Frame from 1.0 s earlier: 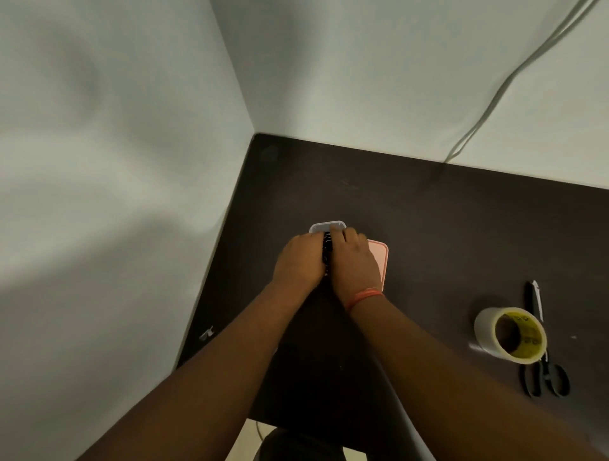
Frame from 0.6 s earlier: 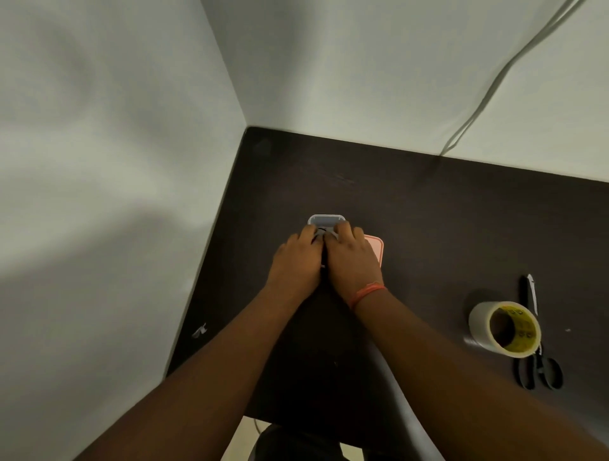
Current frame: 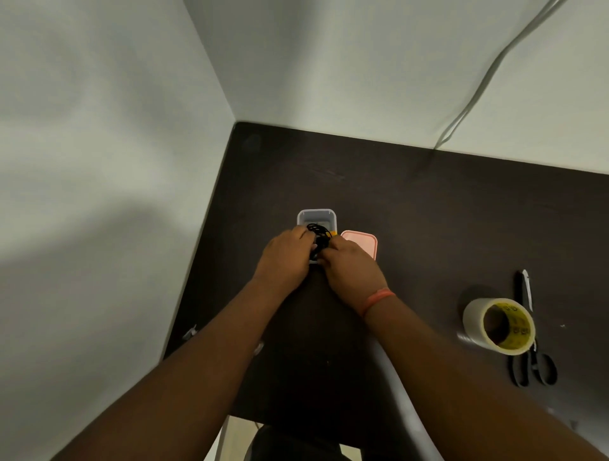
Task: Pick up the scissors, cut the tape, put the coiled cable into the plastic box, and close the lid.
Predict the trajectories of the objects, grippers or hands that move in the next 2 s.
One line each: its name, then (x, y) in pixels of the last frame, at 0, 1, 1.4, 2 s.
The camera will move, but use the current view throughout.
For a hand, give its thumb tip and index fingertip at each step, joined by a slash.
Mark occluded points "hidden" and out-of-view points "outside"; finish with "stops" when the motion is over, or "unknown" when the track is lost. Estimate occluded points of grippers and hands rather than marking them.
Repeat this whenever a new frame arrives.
pink plastic lid: (360, 248) (344, 229) (319, 229) (318, 238)
left hand: (311, 247)/(313, 239) (314, 247)/(314, 233) (306, 222)/(308, 220) (302, 218)/(298, 213)
right hand: (323, 258)/(320, 258) (347, 233)/(349, 233) (310, 238)/(307, 236) (337, 240)/(337, 238)

